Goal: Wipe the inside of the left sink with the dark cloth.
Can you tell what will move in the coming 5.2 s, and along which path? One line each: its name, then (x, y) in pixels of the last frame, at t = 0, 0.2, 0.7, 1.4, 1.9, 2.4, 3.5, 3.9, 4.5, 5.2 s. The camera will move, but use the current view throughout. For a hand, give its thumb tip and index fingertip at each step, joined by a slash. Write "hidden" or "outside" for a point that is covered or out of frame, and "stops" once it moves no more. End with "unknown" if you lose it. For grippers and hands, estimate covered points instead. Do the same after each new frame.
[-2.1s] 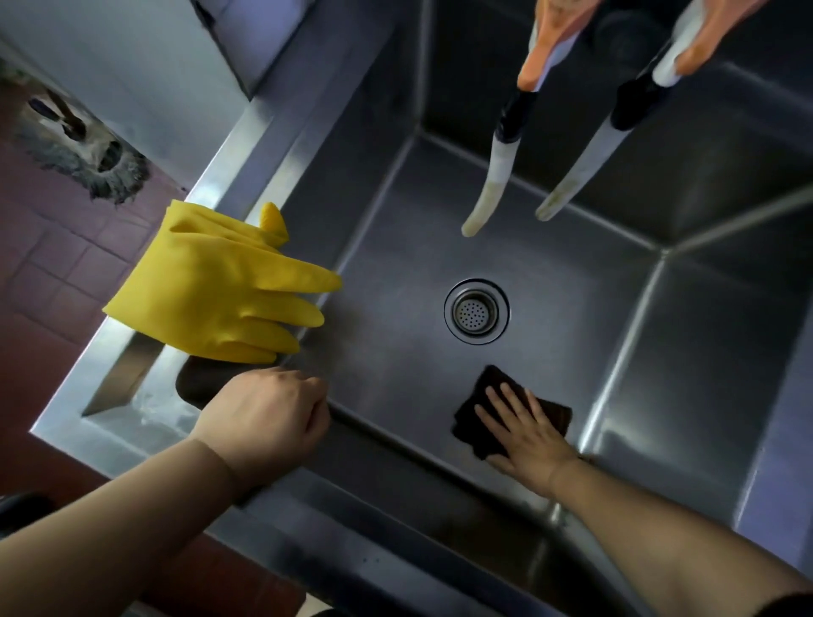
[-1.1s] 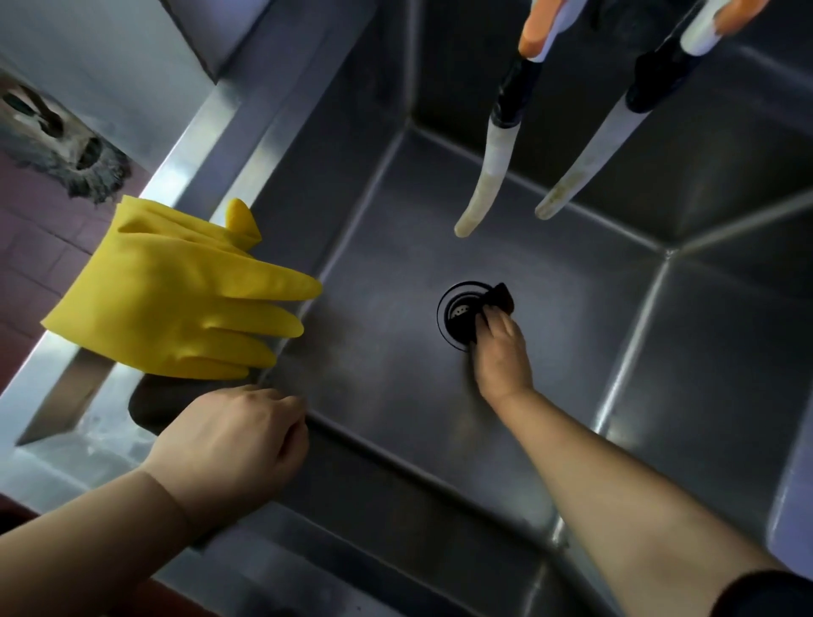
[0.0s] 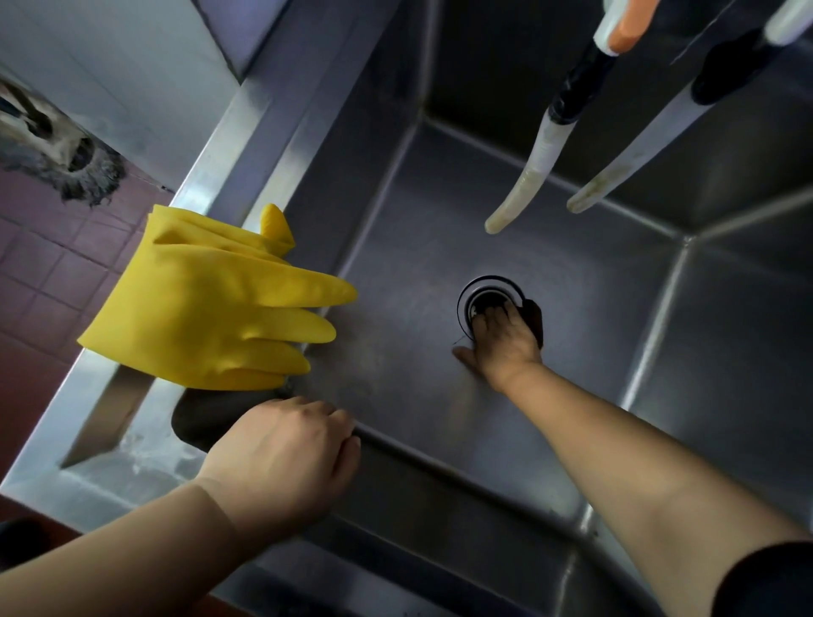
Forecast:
dark brown cloth: (523, 314) (521, 317) (508, 327) (516, 328) (509, 328) (508, 356) (553, 375) (609, 394) (412, 465) (526, 536)
left hand: (355, 435)/(323, 455) (355, 434)/(324, 456) (352, 436)/(323, 458) (352, 436)/(324, 460) (463, 330)/(482, 298) (467, 324)/(482, 298) (415, 462)/(396, 467) (424, 459)/(393, 482) (395, 453)/(387, 450) (331, 443)/(348, 422)
right hand: (454, 345)/(482, 318) (450, 341)/(479, 317) (471, 334)/(474, 310) (482, 316)/(491, 314) (477, 332)/(481, 306) (507, 402)/(503, 356) (550, 413)/(558, 357) (577, 404)/(578, 369) (412, 482)/(401, 471) (549, 548)/(532, 544)

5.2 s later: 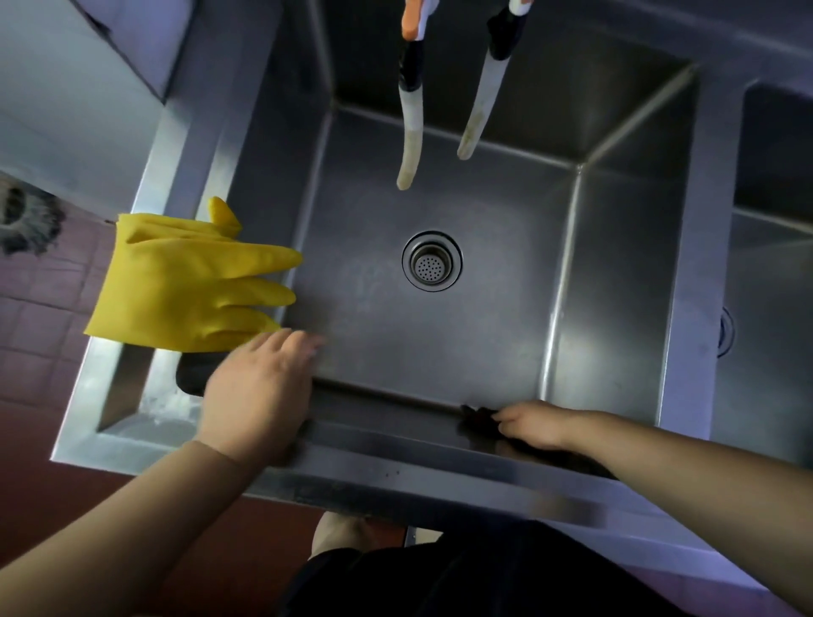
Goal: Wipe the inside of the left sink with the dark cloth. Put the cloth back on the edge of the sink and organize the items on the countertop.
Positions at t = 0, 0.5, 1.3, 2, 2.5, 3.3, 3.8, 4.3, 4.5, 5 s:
dark brown cloth: (485, 424) (304, 394) (526, 430) outside outside outside outside outside outside outside
left hand: (302, 361)/(314, 349) (237, 381)/(249, 373) (236, 419)/(240, 396) outside outside outside outside outside outside outside
right hand: (502, 426)/(492, 430) (306, 390)/(290, 380) (562, 462)/(525, 439) outside outside outside outside outside outside outside

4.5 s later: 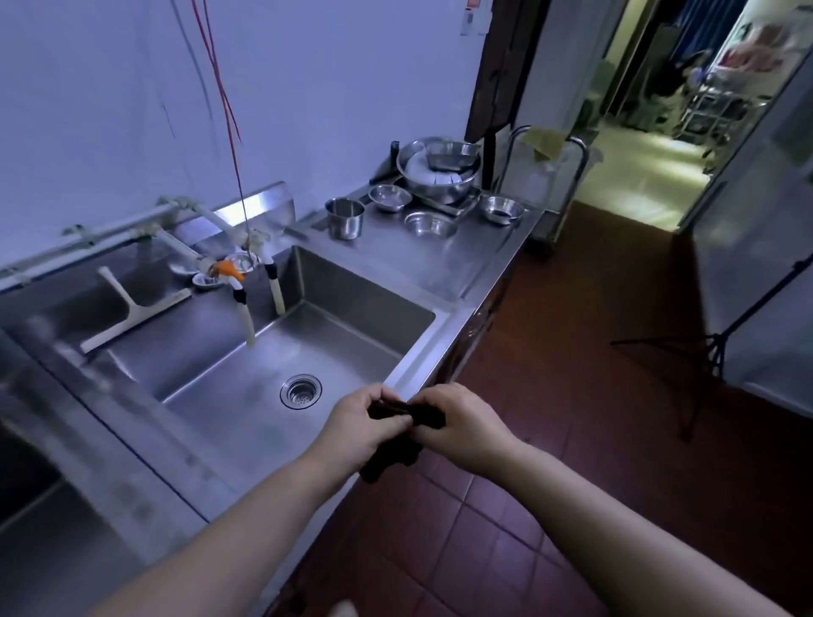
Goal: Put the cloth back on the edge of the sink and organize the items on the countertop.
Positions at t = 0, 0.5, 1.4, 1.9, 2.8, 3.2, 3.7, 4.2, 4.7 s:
dark brown cloth: (399, 436) (405, 299) (372, 265) (354, 272) (356, 265) (356, 265) hidden hidden hidden
left hand: (407, 422)/(402, 413) (403, 305)/(402, 297) (361, 254)/(358, 254) (358, 273)/(334, 275) (332, 295)/(322, 293) (267, 450)/(244, 446) outside unknown
right hand: (417, 430)/(409, 425) (415, 265)/(416, 270) (379, 231)/(381, 236) (370, 250)/(362, 246) (341, 262)/(334, 270) (281, 367)/(280, 377) outside outside outside

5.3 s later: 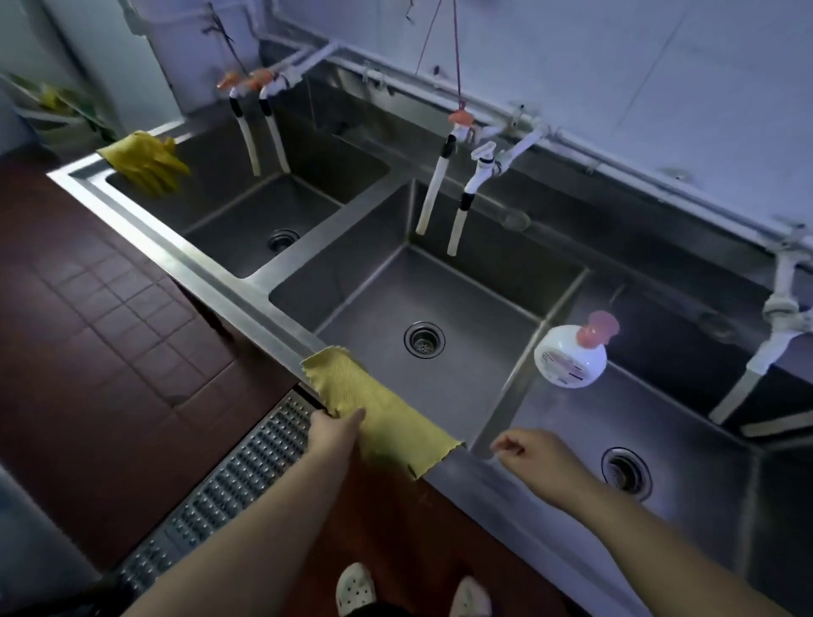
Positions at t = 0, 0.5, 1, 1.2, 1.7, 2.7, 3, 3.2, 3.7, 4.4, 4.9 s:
yellow-green cloth: (379, 413) (348, 408) (338, 406) (340, 406) (337, 332) (420, 307) (419, 308) (419, 310) (421, 317) (458, 321) (574, 326)
left hand: (361, 408)/(338, 417) (295, 419)/(288, 420) (265, 426)/(264, 434) (261, 420)/(259, 425) (250, 341)/(222, 323) (315, 253)/(318, 259) (357, 257)/(360, 261) (404, 270)/(407, 274) (415, 288)/(415, 284) (416, 299)/(424, 279) (597, 339)/(597, 288)
right hand: (502, 453)/(489, 454) (451, 408)/(442, 413) (383, 372)/(387, 369) (392, 370)/(393, 359) (417, 293)/(407, 281) (508, 258)/(514, 261) (476, 267)/(485, 267) (436, 272)/(446, 273) (478, 280)/(459, 262) (505, 288)/(499, 285) (594, 268)/(579, 270)

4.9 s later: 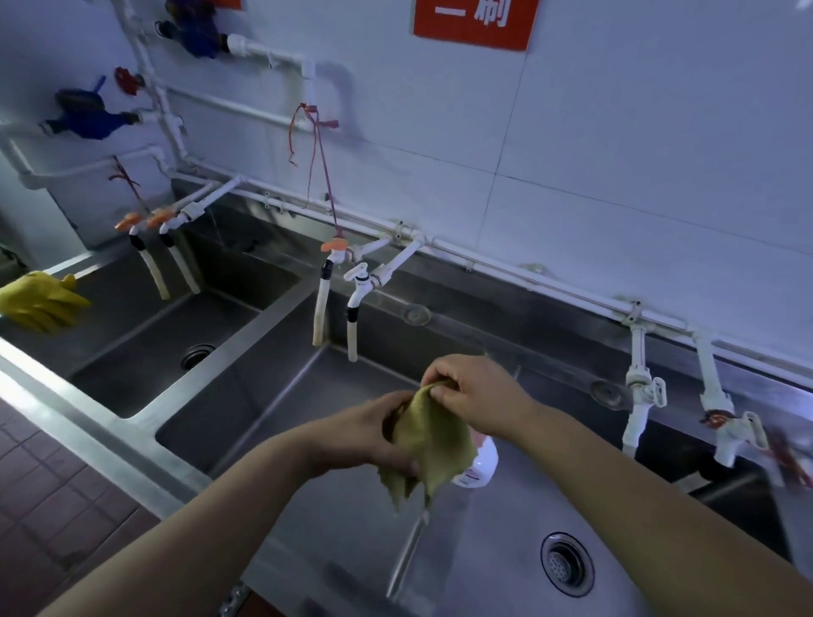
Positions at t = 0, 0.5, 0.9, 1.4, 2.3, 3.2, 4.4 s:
yellow-green cloth: (429, 443) (413, 409) (378, 428) (601, 608) hidden outside outside
white soap bottle with pink pump: (478, 462) (468, 448) (473, 462) outside hidden outside outside
left hand: (420, 472)/(433, 409) (412, 380)/(414, 383) (392, 402)/(391, 406) (609, 569)/(607, 572) unknown
right hand: (432, 387)/(422, 389) (484, 417)/(460, 402) (480, 451)/(466, 439) outside unknown

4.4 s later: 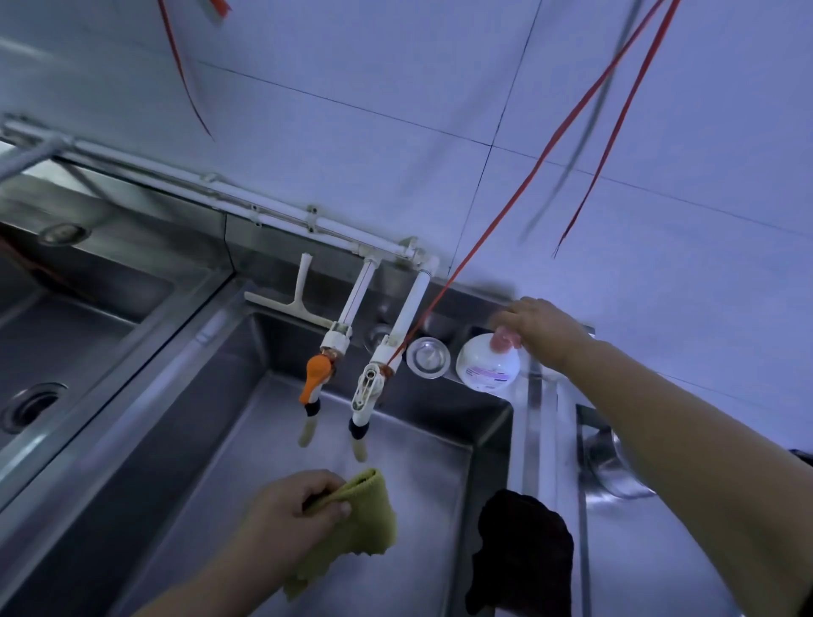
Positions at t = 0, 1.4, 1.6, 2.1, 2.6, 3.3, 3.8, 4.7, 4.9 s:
yellow-green cloth: (349, 525) (560, 446) (553, 453) (548, 455) (535, 476) hidden hidden hidden hidden
left hand: (347, 507)/(362, 488) (521, 454)/(518, 428) (516, 461)/(505, 439) (514, 465)/(493, 441) (348, 532)/(359, 509) outside unknown
right hand: (513, 342)/(493, 328) (582, 457)/(592, 427) (580, 466)/(579, 432) (589, 492)/(572, 450) (431, 528)/(421, 519) outside outside outside outside

